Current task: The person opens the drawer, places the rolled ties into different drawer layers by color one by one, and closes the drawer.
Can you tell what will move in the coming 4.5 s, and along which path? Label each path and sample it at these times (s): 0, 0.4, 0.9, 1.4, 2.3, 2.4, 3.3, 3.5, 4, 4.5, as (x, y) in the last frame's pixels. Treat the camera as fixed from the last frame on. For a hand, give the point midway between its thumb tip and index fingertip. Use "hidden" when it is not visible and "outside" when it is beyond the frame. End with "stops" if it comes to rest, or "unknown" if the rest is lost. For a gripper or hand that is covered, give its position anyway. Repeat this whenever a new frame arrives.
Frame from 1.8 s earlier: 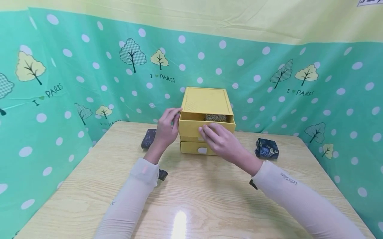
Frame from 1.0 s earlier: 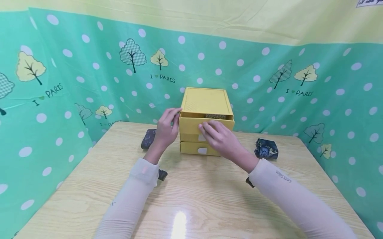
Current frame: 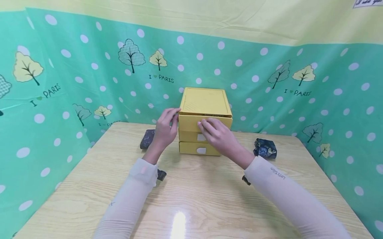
right hand: (200, 126) (200, 125) (200, 122) (199, 122) (194, 134) (194, 136) (193, 141) (194, 139) (196, 138) (197, 138)

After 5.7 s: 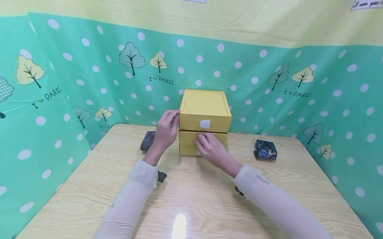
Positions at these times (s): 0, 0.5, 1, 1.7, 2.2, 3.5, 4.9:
yellow drawer with white handle: (203, 139) (203, 141) (203, 142) (203, 143) (203, 144) (203, 147) (204, 151)
right hand: (197, 142) (196, 144) (196, 145) (197, 146) (197, 147) (197, 155) (197, 163)

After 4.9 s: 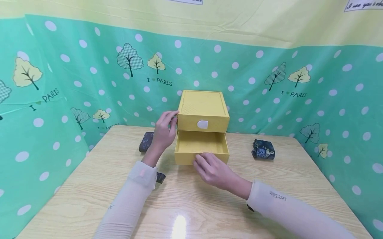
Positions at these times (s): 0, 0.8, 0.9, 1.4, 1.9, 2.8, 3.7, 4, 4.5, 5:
right hand: (195, 163) (195, 167) (195, 168) (195, 169) (194, 172) (192, 178) (209, 160) (225, 150) (245, 142) (254, 145)

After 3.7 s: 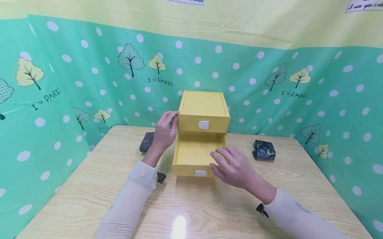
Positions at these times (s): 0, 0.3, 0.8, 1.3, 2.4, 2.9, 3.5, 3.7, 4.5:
rolled navy tie with blue floral pattern: (264, 150) (264, 150) (264, 150) (264, 150) (260, 149) (260, 146) (259, 143) (259, 141) (253, 137)
right hand: (210, 160) (226, 150) (246, 142) (255, 146) (258, 150) (260, 148) (260, 144) (260, 143) (254, 138)

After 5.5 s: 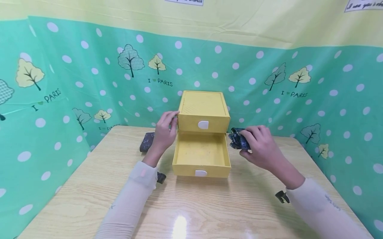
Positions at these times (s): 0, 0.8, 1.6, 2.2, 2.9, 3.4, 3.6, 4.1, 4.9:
rolled navy tie with blue floral pattern: (239, 139) (218, 145) (203, 146) (201, 148) (201, 150) stops
right hand: (241, 141) (218, 148) (202, 148) (199, 150) (198, 155) (199, 156) (199, 154) (197, 154) (193, 176)

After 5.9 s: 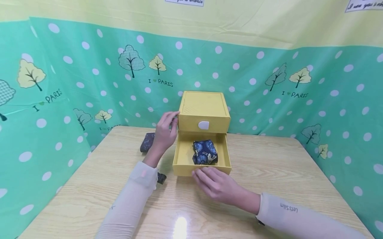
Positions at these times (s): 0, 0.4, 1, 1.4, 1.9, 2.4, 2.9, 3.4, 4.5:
yellow drawer with white handle: (202, 158) (202, 158) (202, 157) (202, 156) (202, 155) (202, 153) (203, 152) (203, 150) (203, 147)
right hand: (194, 179) (195, 179) (195, 175) (195, 173) (196, 169) (197, 166) (197, 164) (197, 160) (197, 154)

